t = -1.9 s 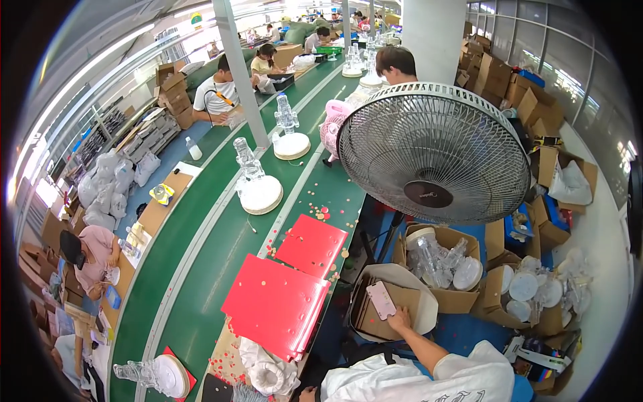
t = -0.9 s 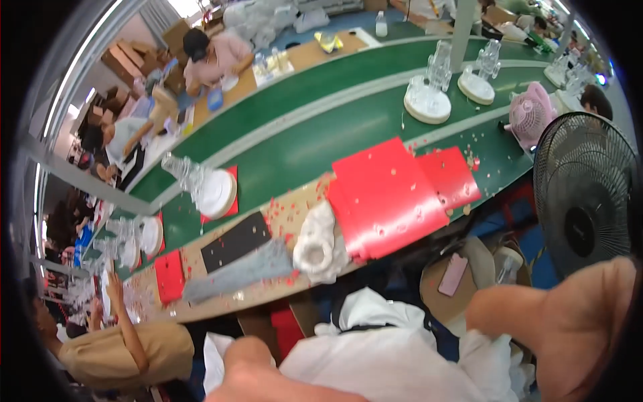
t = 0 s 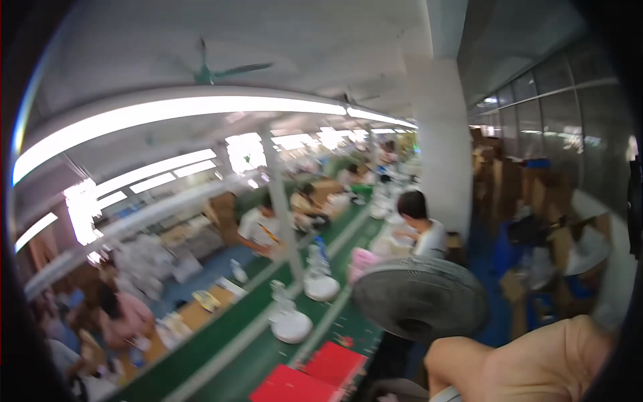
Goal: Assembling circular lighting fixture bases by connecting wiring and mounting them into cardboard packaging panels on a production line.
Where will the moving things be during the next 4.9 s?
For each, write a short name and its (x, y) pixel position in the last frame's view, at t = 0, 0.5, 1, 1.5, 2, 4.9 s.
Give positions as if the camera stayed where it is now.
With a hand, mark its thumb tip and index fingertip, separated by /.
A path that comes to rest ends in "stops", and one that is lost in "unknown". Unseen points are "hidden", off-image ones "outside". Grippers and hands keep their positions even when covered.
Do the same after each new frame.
right hand: (555, 236)/(564, 204) (550, 260)/(565, 234) (594, 248)/(607, 198) (530, 294)/(538, 251) (541, 278)/(548, 241) outside

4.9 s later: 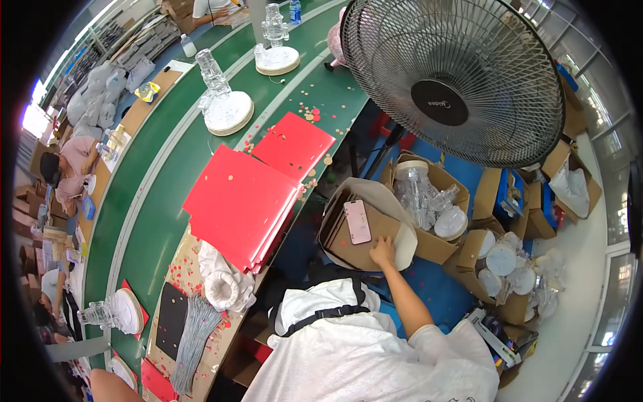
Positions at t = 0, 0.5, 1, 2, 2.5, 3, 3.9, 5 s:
right hand: (371, 247)/(376, 239) (370, 249)/(375, 240) (361, 271)/(358, 271) (365, 279)/(357, 273) (366, 279)/(361, 275) stops

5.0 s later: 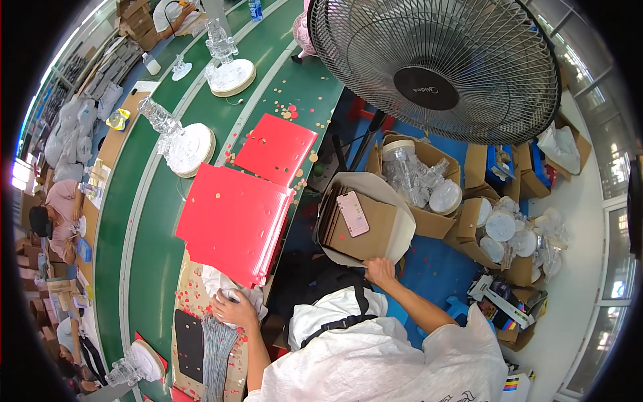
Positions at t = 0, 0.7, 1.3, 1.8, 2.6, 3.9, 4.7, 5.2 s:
clear lamp with round white base: (185, 144) (185, 144) (185, 144) (185, 144) (185, 144) (185, 144) (130, 225) (89, 382)
left hand: (232, 291)/(217, 292) (233, 291)/(218, 291) (237, 290)/(218, 289) (237, 289)/(219, 289) (237, 287)/(220, 287) (248, 285)/(230, 285) (250, 266)/(237, 266) (182, 331)/(171, 308)
right hand: (368, 268)/(365, 265) (369, 268)/(365, 263) (371, 268)/(367, 263) (370, 268)/(368, 263) (368, 267)/(366, 261) (367, 235)/(370, 225) (145, 164)/(130, 162) (101, 274)/(83, 274)

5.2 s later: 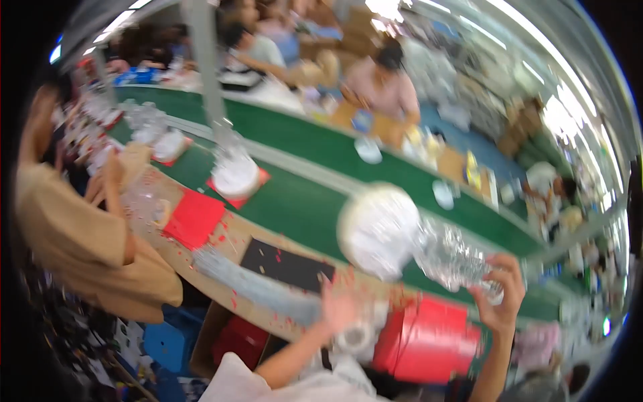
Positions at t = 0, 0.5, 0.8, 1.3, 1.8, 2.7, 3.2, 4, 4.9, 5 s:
clear lamp with round white base: (400, 238) (286, 323) (339, 327) (377, 324) (372, 328) (344, 313) (329, 311) (369, 319) hidden hidden
red and brown cardboard panel: (466, 346) (466, 346) (466, 346) (466, 346) (466, 346) (466, 346) (466, 346) (484, 316) (398, 334) (399, 335)
left hand: (323, 277)/(355, 277) (261, 312)/(274, 282) (318, 325)/(322, 295) (339, 339)/(339, 320) (347, 364)/(339, 366) (338, 329)/(339, 291) (326, 339)/(321, 305) (353, 341)/(351, 304) (352, 341)/(348, 308) (353, 340)/(348, 298)
right hand: (468, 284)/(483, 274) (353, 347)/(362, 329) (371, 345)/(382, 334) (361, 373)/(373, 353) (364, 378)/(381, 354) (466, 347)/(474, 339) (434, 351)/(449, 344) (488, 370)/(487, 365) (422, 365)/(439, 347) (421, 366)/(438, 348)

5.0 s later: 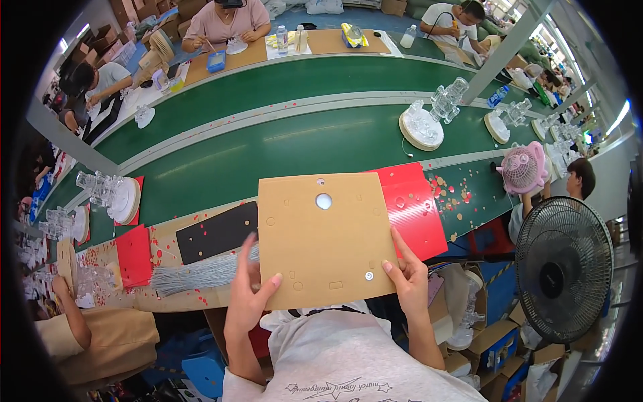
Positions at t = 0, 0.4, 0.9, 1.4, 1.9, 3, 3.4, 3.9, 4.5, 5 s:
red and brown cardboard panel: (325, 240) (327, 249) (331, 254) (334, 250) (327, 246) (328, 236) (333, 231) (335, 231) (329, 235) (335, 237)
thin silver twist tie: hidden hidden hidden hidden hidden hidden hidden hidden (435, 274) (445, 261)
left hand: (275, 275)/(249, 235) (283, 245)/(276, 201) (288, 245)/(283, 207) (281, 266)/(275, 229) (307, 299)/(303, 250) (331, 276)/(325, 251) (348, 284)/(346, 259) (345, 287)/(342, 264) (325, 267)/(326, 250) (355, 295)/(339, 255)
right hand: (383, 261)/(393, 229) (385, 273)/(397, 240) (364, 247)/(373, 209) (373, 245)/(386, 214) (373, 288)/(374, 268) (315, 314)/(300, 305) (284, 280)/(275, 265) (303, 280)/(302, 267) (474, 266)/(470, 271) (397, 267)/(389, 261)

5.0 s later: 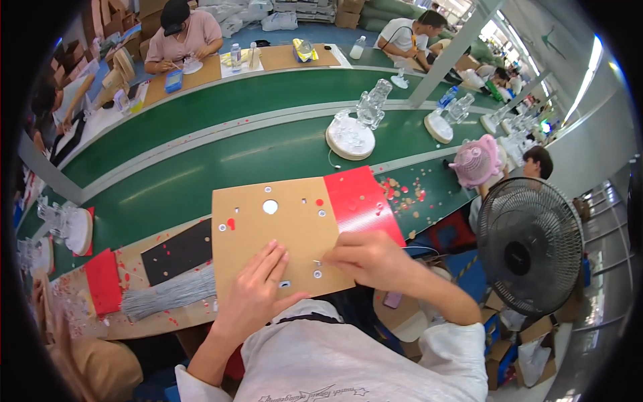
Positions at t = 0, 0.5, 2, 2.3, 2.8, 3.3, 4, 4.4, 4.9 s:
red and brown cardboard panel: (279, 241) (277, 244) (278, 244) (277, 242) (297, 241) (298, 244) (289, 247) stops
thin silver twist tie: (387, 252) (393, 241) (399, 241) (403, 244) (365, 254) (357, 262) (334, 269) (311, 276) (294, 280)
left hand: (304, 295)/(284, 258) (313, 304)/(314, 274) (313, 278)/(305, 256) (309, 272)/(304, 261) (281, 278)/(271, 278) (270, 282)/(234, 238) (262, 293)/(229, 244) unknown
right hand: (339, 263)/(330, 258) (352, 270)/(331, 260) (350, 275)/(335, 261) (326, 302)/(323, 252) (313, 284)/(298, 266) (310, 284)/(287, 277) (300, 297)/(277, 282) (295, 296)/(276, 283) (300, 296)/(282, 283)

